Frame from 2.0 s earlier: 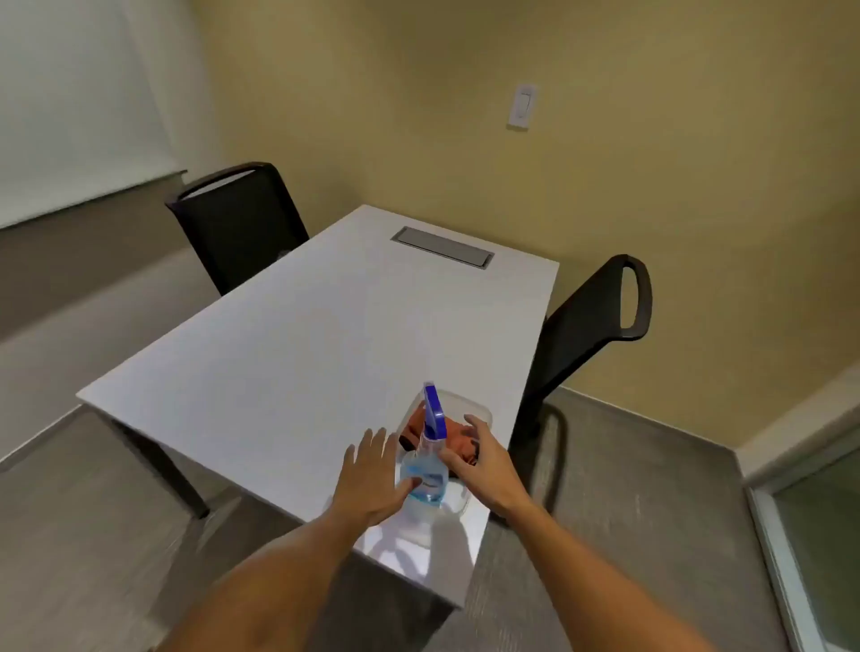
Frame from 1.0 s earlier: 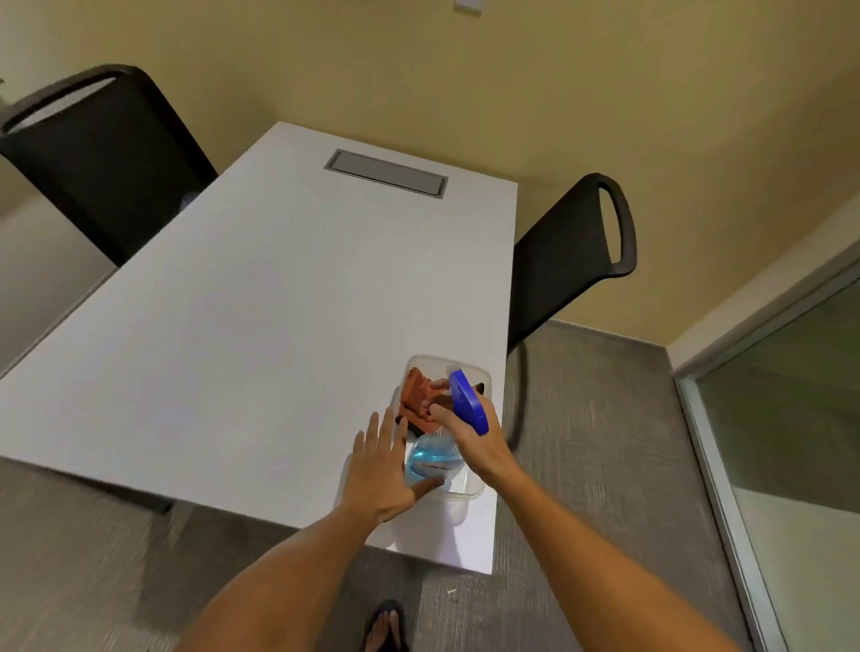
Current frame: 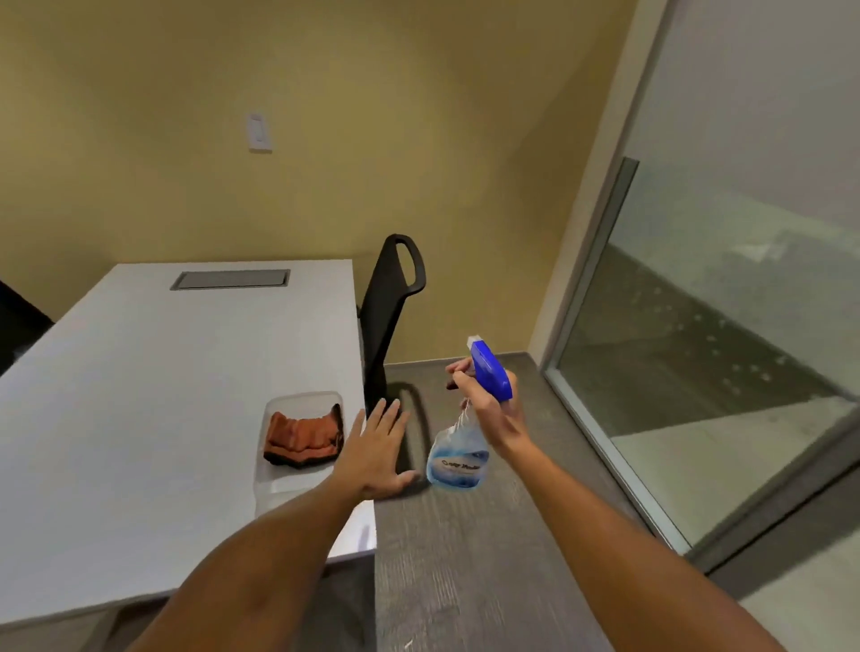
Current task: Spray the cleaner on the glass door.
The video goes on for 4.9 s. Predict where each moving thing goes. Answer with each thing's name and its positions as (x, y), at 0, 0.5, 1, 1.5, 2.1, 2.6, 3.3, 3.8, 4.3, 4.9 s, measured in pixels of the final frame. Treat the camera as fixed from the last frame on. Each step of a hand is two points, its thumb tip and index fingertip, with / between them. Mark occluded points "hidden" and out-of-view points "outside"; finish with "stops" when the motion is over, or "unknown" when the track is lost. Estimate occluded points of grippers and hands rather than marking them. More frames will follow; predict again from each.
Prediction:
spray bottle with blue nozzle: (466, 433) (700, 551) outside outside outside outside outside outside outside outside
left hand: (422, 468)/(407, 406) (593, 520)/(584, 445) (773, 514)/(746, 438) outside outside outside outside outside outside outside
right hand: (456, 371)/(452, 376) (706, 474)/(695, 475) outside outside outside outside outside outside outside outside

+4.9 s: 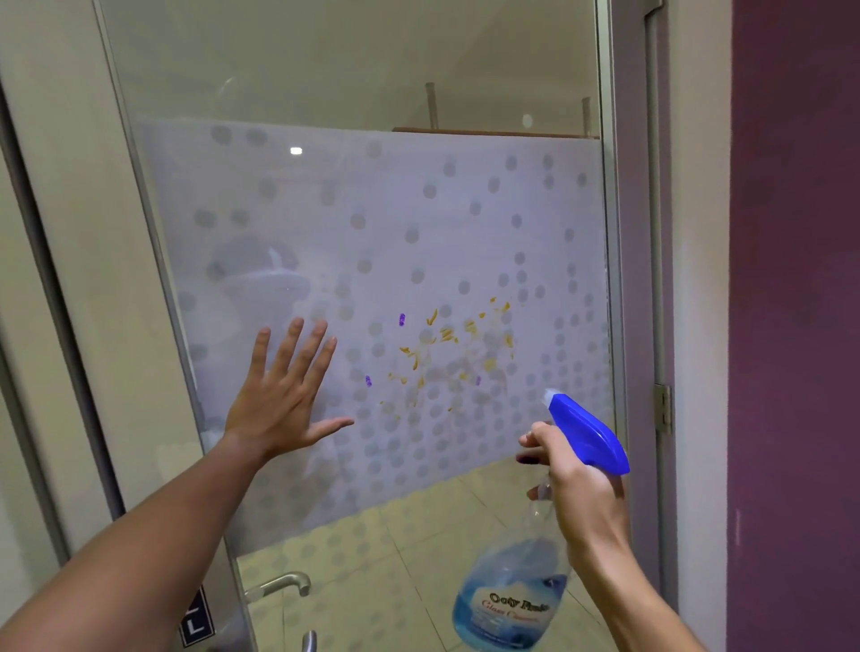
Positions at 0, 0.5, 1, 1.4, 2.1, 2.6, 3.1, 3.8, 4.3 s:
spray bottle with blue nozzle: (535, 538) (570, 552) (610, 574) (610, 599) outside outside outside outside hidden
left hand: (349, 418)/(325, 336) (348, 418)/(324, 336) (348, 417)/(324, 336) (349, 417)/(323, 335) (359, 435)/(325, 354) (368, 505)/(314, 422) outside/(255, 574) outside unknown
right hand: (535, 430)/(521, 447) (585, 440)/(591, 486) (608, 455)/(603, 480) (606, 497)/(614, 535) (567, 528)/(568, 556) (543, 521)/(557, 548) (528, 594)/(536, 617) outside unknown

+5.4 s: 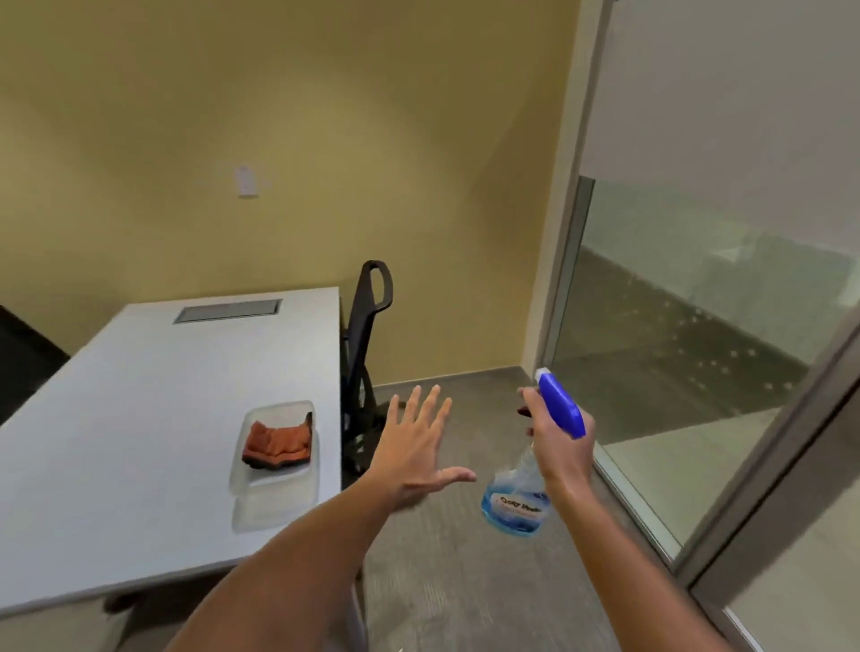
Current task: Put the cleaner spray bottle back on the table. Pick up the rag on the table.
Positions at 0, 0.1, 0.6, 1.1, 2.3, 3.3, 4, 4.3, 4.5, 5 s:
spray bottle with blue nozzle: (528, 470) (505, 476) (378, 483) (192, 510) (159, 444) (173, 454) stops
left hand: (477, 474)/(445, 397) (458, 479)/(424, 402) (327, 503)/(293, 428) (121, 583)/(114, 494) (160, 482)/(140, 457) (145, 481)/(160, 457) (200, 474)/(178, 469) (234, 459)/(224, 449) (243, 452)/(236, 429) (271, 452)/(256, 414)
right hand: (522, 388)/(538, 406) (503, 391)/(518, 410) (359, 403)/(371, 410) (166, 420)/(191, 420) (131, 404)/(142, 401) (126, 442)/(187, 421) (191, 443)/(242, 424) (234, 440)/(262, 420) (248, 453)/(270, 421) (262, 454)/(275, 413)

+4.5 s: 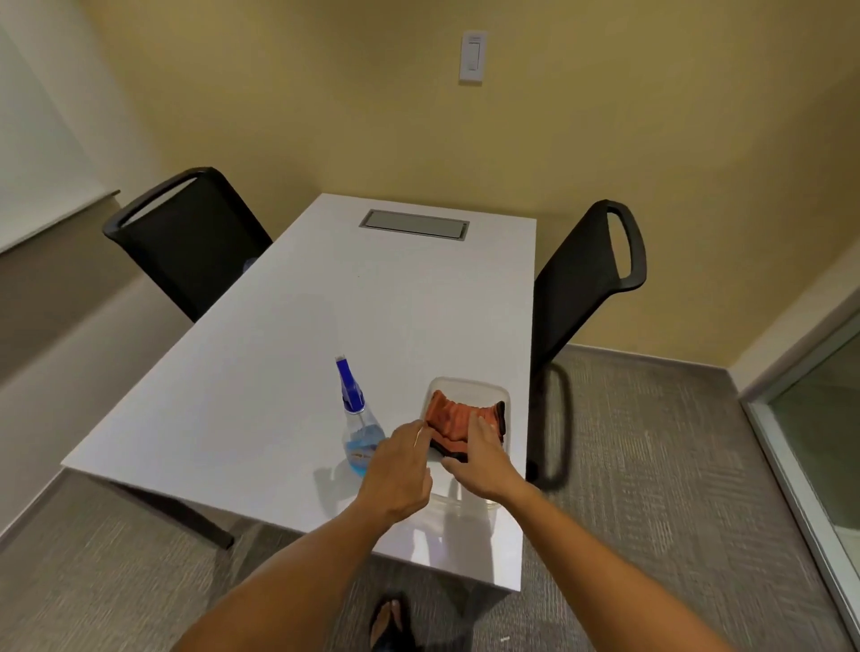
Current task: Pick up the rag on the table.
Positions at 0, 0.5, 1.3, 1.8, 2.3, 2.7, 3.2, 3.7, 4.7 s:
orange rag with black trim: (465, 423) (465, 423) (465, 423) (464, 421) (467, 432) (473, 435) (472, 420) (493, 389) (686, 487)
left hand: (436, 457)/(430, 420) (458, 453)/(448, 396) (437, 451)/(438, 399) (436, 454)/(441, 401) (443, 448)/(449, 399) (467, 439)/(453, 381) (468, 418)/(449, 366) (462, 401)/(461, 393) (648, 414)/(637, 436)
right hand: (440, 459)/(466, 416) (447, 449)/(467, 398) (450, 445)/(457, 405) (457, 436)/(456, 415) (474, 425)/(469, 427) (492, 420)/(476, 420) (500, 405)/(480, 400) (537, 387)/(509, 369) (776, 516)/(771, 495)

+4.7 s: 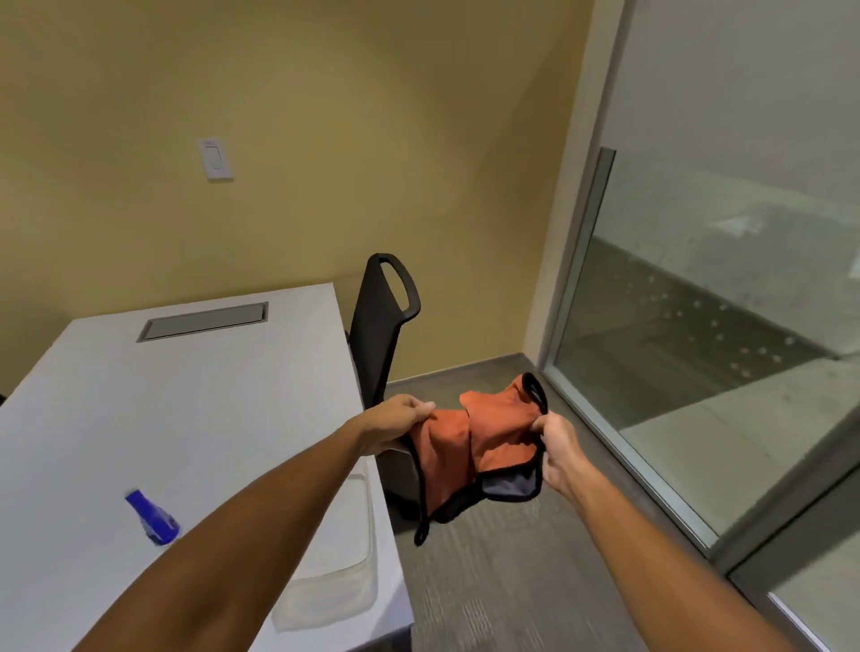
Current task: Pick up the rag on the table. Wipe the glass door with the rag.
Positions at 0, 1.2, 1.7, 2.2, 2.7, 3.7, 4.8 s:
orange rag with black trim: (477, 446) (546, 422) (575, 443) (707, 508) outside outside outside
left hand: (435, 405)/(433, 425) (559, 387)/(566, 383) (606, 364)/(627, 362) (673, 377)/(665, 412) (832, 589)/(793, 531) outside outside
right hand: (532, 437)/(523, 424) (538, 429)/(564, 383) (622, 446)/(685, 456) (789, 500)/(767, 489) outside outside outside

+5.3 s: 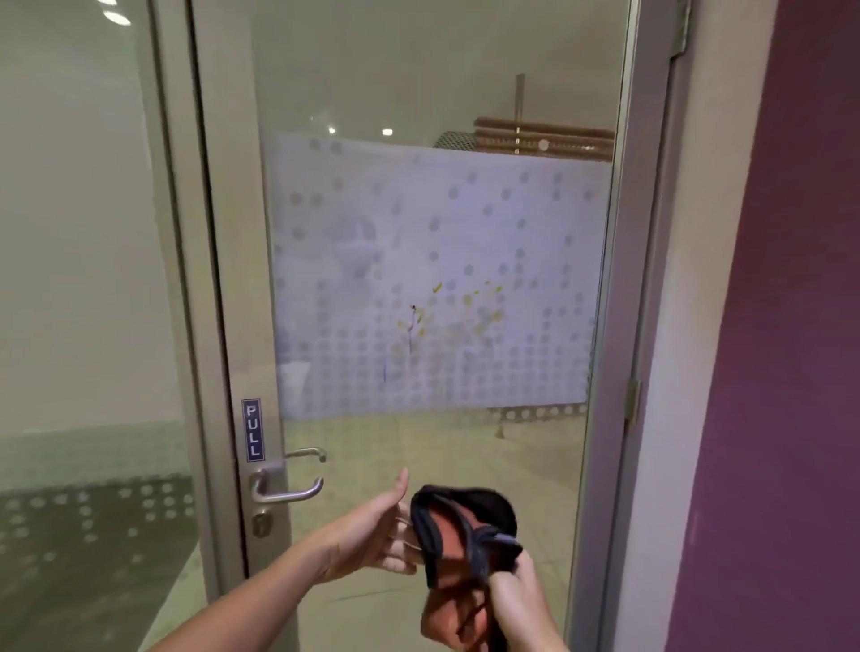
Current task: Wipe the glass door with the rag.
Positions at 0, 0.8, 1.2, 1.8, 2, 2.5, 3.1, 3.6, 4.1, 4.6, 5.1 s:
orange rag with black trim: (464, 565) (553, 421) (549, 352) (578, 304) (557, 306) (408, 313) (426, 390) (495, 381) (555, 362) (545, 392) (439, 379)
left hand: (410, 471)/(432, 530) (345, 293)/(335, 251) (361, 283)/(370, 242) (373, 261)/(384, 229) (372, 261)/(384, 229) (368, 256)/(384, 229) stops
right hand: (476, 560)/(464, 543) (551, 403)/(540, 415) (548, 328)/(542, 344) (563, 295)/(588, 303) (536, 291)/(569, 296) (392, 338)/(388, 293) (434, 394)/(402, 393) (504, 385)/(471, 390) (557, 382)/(531, 347) (529, 380)/(559, 387) (414, 385)/(442, 359)

